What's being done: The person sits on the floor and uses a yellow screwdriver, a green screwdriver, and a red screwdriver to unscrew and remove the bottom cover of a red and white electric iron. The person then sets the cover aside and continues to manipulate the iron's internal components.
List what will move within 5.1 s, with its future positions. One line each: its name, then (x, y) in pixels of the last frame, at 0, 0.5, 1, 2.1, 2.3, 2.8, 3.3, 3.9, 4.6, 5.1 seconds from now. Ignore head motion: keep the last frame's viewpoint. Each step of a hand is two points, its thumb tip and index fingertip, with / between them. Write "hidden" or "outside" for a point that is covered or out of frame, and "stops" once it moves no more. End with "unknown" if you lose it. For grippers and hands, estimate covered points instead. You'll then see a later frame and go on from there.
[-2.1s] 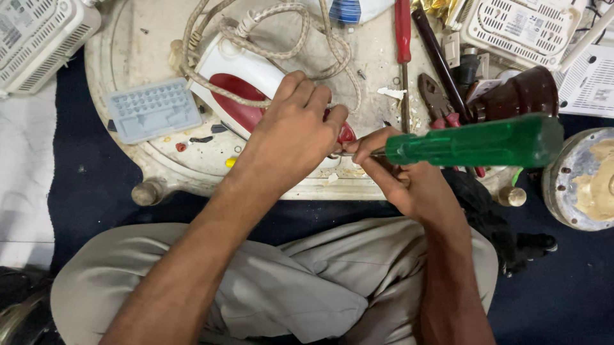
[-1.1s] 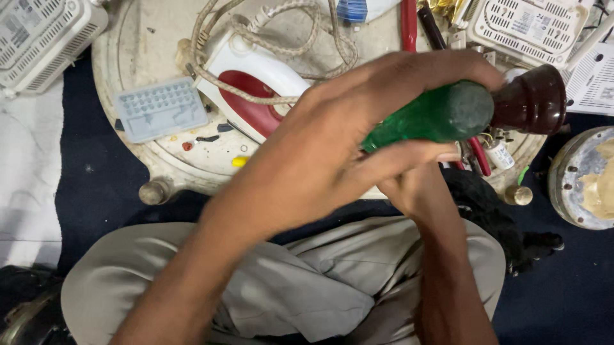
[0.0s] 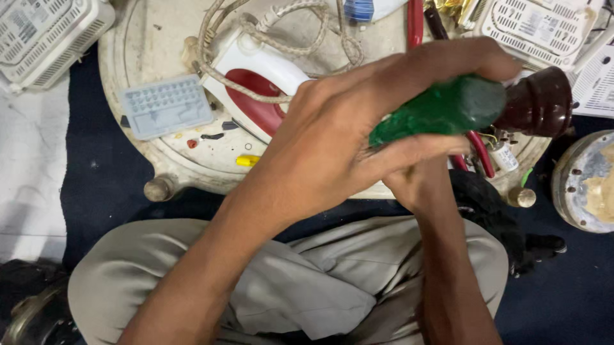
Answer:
left hand: (442, 161)/(459, 75) (441, 143)/(415, 75) (423, 169)/(459, 94) (442, 132)/(464, 64) (451, 140)/(469, 72) (450, 132)/(441, 61) (456, 176)/(490, 99) (476, 151)/(463, 78) (447, 175)/(469, 92) (436, 152)/(432, 74)
right hand: (374, 156)/(379, 133) (363, 161)/(372, 126) (371, 158)/(366, 138) (371, 153)/(390, 131) (371, 150)/(380, 142) (366, 163)/(372, 129) (375, 153)/(390, 115) (371, 161)/(399, 109) (378, 158)/(378, 137) (372, 153)/(374, 135)

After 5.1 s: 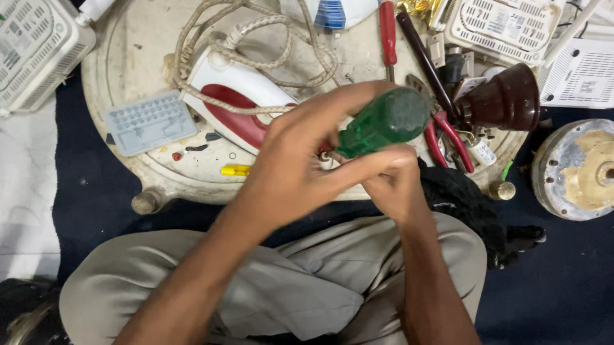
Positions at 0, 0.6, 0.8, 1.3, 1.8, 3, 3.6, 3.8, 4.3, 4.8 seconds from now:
long red-handled screwdriver: (390, 64) (390, 64) (390, 64) (390, 64) (390, 64) (400, 79) (423, 57) (464, 51) (468, 56) (465, 58)
red and white electric iron: (245, 102) (256, 108) (272, 108) stops
black cloth: (474, 209) (474, 209) (474, 209) (474, 209) (474, 209) (484, 205) (492, 205) (493, 205) (478, 201) (478, 201)
left hand: (393, 163)/(386, 90) (341, 158)/(358, 126) (349, 159)/(369, 134) (343, 141)/(359, 122) (359, 167)/(362, 157) (366, 170)/(366, 142) (382, 195)/(377, 186) (381, 200)/(380, 186) (364, 165)/(372, 153) (349, 164)/(349, 153)
right hand: (351, 161)/(352, 144) (403, 117)/(393, 112) (413, 119)/(408, 111) (419, 119)/(417, 114) (414, 124)/(422, 113) (400, 114)/(386, 118) (393, 119)/(394, 90) (409, 113)/(413, 81) (414, 115)/(418, 75) (393, 128)/(397, 86)

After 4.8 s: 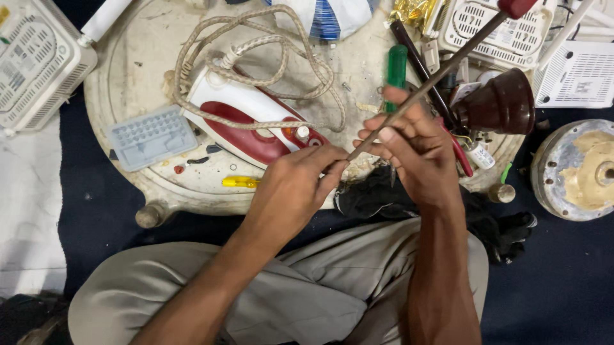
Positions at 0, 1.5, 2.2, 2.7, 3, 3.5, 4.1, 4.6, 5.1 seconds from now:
long red-handled screwdriver: (451, 65) (439, 110) (430, 129) (426, 123) (420, 134) (408, 133) (403, 117) (465, 90) (453, 88)
red and white electric iron: (255, 122) (240, 129) (235, 128) (232, 128) (227, 130) stops
left hand: (341, 170)/(341, 159) (324, 143)/(321, 132) (322, 140)/(321, 132) (332, 148)/(335, 124) (375, 162)/(392, 108) (395, 165)/(408, 120) (401, 159)/(398, 95) (436, 127)/(458, 50) (440, 135)/(429, 61)
right hand: (384, 133)/(387, 92) (355, 154)/(354, 142) (351, 154)/(350, 146) (348, 151)/(348, 142) (352, 162)/(346, 149) (354, 168)/(354, 158) (346, 154)/(347, 138) (359, 153)/(363, 132) (356, 154)/(361, 141)

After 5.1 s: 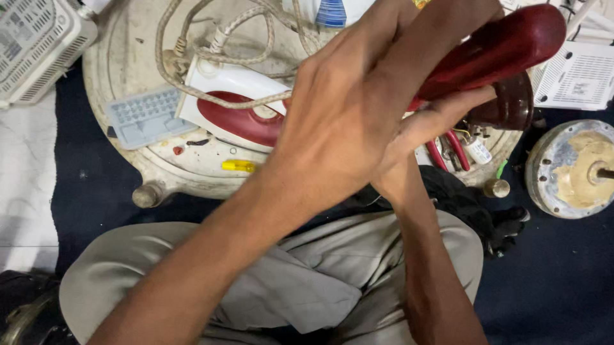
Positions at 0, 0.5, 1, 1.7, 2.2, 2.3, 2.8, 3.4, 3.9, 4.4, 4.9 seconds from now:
long red-handled screwdriver: (456, 72) (420, 72) (416, 59) (425, 76) (417, 91) (406, 96) (444, 72) (438, 92) (423, 83) (425, 72) (406, 69)
left hand: (446, 114)/(439, 38) (414, 109)/(396, 30) (443, 92)/outside (437, 121)/(464, 25) (476, 107)/(441, 23) (478, 116)/(452, 15) (467, 110)/(424, 18) (456, 131)/(465, 33) (458, 126)/(458, 17) (469, 95)/outside (442, 94)/(421, 3)
right hand: (355, 142)/(361, 130) (355, 140)/(360, 136) (354, 140)/(356, 132) (353, 136)/(357, 126) (358, 134)/(363, 138) (359, 136)/(362, 129) (355, 137)/(356, 126) (362, 143)/(363, 128) (356, 141)/(364, 124) (359, 125)/(362, 113) (351, 136)/(352, 129)

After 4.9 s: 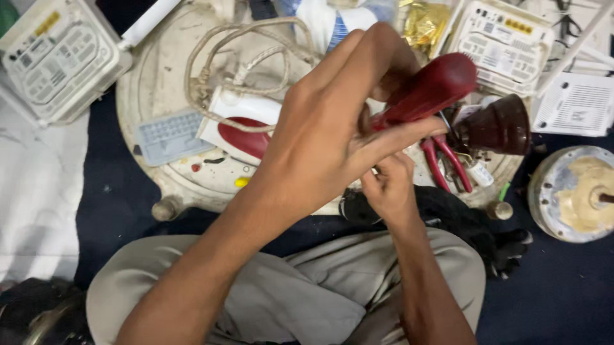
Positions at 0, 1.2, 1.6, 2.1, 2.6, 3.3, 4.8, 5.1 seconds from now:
long red-handled screwdriver: (408, 103) (397, 136) (390, 125) (383, 105) (403, 115) (406, 129) (398, 100) (401, 110)
left hand: (434, 131)/(415, 60) (430, 166)/(438, 109) (427, 160)/(434, 94) (435, 133)/(418, 68) (438, 136)/(426, 62) (438, 163)/(442, 89) (421, 130)/(408, 68) (418, 139)/(435, 65)
right hand: (358, 159)/(360, 152) (356, 164)/(356, 157) (358, 159)/(357, 151) (354, 154)/(352, 150) (355, 155)/(352, 147) (355, 153)/(357, 144) (359, 150)/(363, 139) (364, 149)/(364, 141)

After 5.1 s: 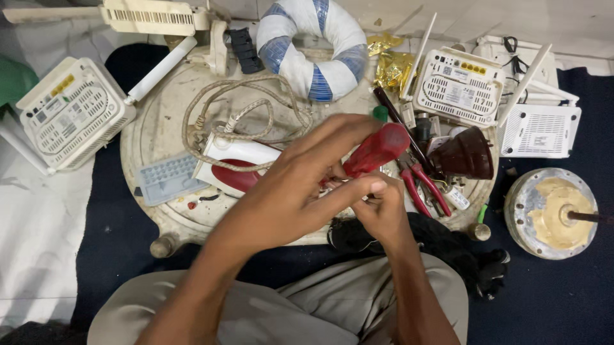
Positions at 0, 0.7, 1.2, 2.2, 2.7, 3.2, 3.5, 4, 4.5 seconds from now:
long red-handled screwdriver: (367, 156) (359, 157) (376, 149) (379, 167) (372, 169) (365, 163) (378, 170) (370, 163) (378, 162)
left hand: (371, 182)/(376, 126) (375, 178)/(365, 134) (365, 166)/(375, 114) (393, 188)/(380, 130) (384, 187)/(377, 135) (361, 182)/(371, 139) (390, 194)/(377, 143) (376, 184)/(371, 143) (365, 182)/(368, 138)
right hand: (345, 189)/(345, 181) (343, 195)/(344, 190) (344, 192)/(345, 188) (349, 200)/(342, 183) (344, 203)/(343, 193) (340, 199)/(338, 190) (346, 196)/(346, 183) (344, 199)/(341, 193) (346, 199)/(345, 195)

